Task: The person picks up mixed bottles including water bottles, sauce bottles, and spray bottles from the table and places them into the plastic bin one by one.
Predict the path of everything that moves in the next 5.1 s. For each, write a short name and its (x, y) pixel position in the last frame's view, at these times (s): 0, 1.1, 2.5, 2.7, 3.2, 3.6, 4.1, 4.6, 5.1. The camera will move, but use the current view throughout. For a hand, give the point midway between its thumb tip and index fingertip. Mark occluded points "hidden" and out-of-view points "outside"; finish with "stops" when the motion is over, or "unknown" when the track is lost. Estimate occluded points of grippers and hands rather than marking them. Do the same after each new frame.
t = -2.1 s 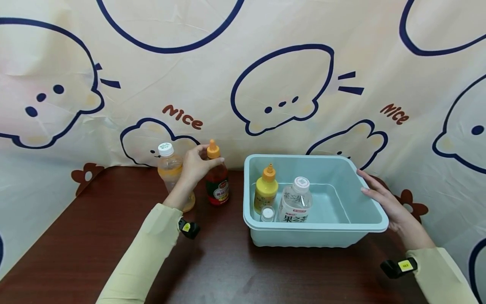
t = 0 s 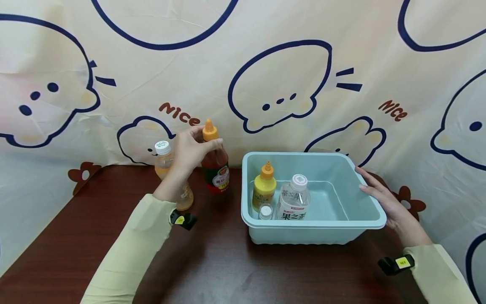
red sauce bottle with orange cap: (215, 160) (218, 136) (235, 120) (240, 118) (252, 114) (266, 110) (279, 115) (288, 121) (294, 130)
left hand: (211, 133) (214, 102) (232, 77) (238, 76) (250, 69) (264, 67) (279, 74) (289, 80) (298, 92)

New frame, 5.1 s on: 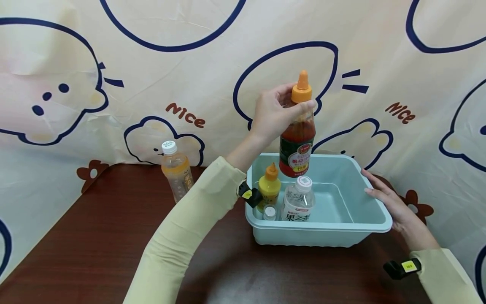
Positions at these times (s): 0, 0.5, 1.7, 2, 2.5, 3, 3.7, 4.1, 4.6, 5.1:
red sauce bottle with orange cap: (298, 132) (305, 141) (306, 153) (304, 157) (300, 163) (298, 168) (297, 171) stops
left hand: (303, 94) (314, 106) (314, 127) (312, 132) (309, 144) (306, 149) (302, 154) (301, 157) (300, 160) (300, 154)

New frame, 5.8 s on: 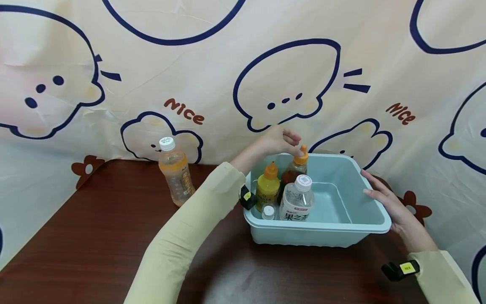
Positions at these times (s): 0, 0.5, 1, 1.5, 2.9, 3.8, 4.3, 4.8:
left hand: (297, 148) (291, 141) (280, 136) (269, 129) (209, 119) (176, 122) (168, 129) (168, 134)

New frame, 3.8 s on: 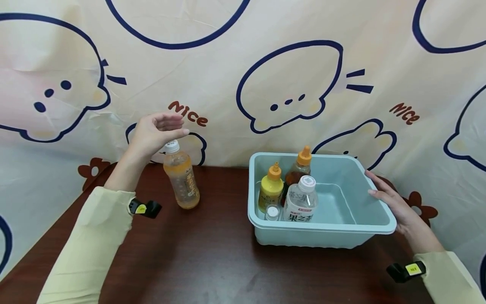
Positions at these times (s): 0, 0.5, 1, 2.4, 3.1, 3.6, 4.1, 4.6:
clear orange drink bottle with white cap: (181, 175) (181, 175) (181, 175) (181, 174) (189, 168) (194, 162) (203, 150) (212, 144)
left hand: (180, 124) (173, 131) (172, 136) (172, 144) (179, 136) (187, 129) (196, 113) (206, 105)

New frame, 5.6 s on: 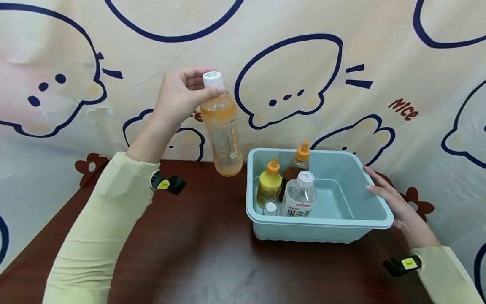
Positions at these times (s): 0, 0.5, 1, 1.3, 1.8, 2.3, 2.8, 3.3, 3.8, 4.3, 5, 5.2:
clear orange drink bottle with white cap: (222, 127) (230, 120) (240, 118) (248, 114) (263, 110) (280, 107) (296, 109) (314, 107) (328, 113) (340, 128) (343, 148) (342, 155)
left hand: (215, 79) (223, 71) (235, 68) (244, 62) (260, 55) (277, 50) (298, 49) (317, 49) (336, 56) (352, 77) (360, 106) (361, 115)

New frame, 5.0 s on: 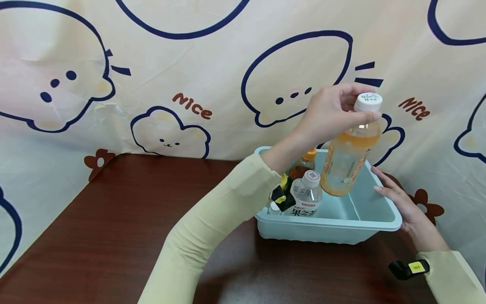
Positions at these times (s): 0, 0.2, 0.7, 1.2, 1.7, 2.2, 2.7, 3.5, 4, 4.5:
clear orange drink bottle with white cap: (352, 148) (350, 155) (350, 167) (347, 176) (342, 181) (339, 185) (337, 187) (335, 192) stops
left hand: (370, 106) (371, 114) (371, 133) (370, 148) (363, 155) (355, 159) (352, 163) (348, 170) stops

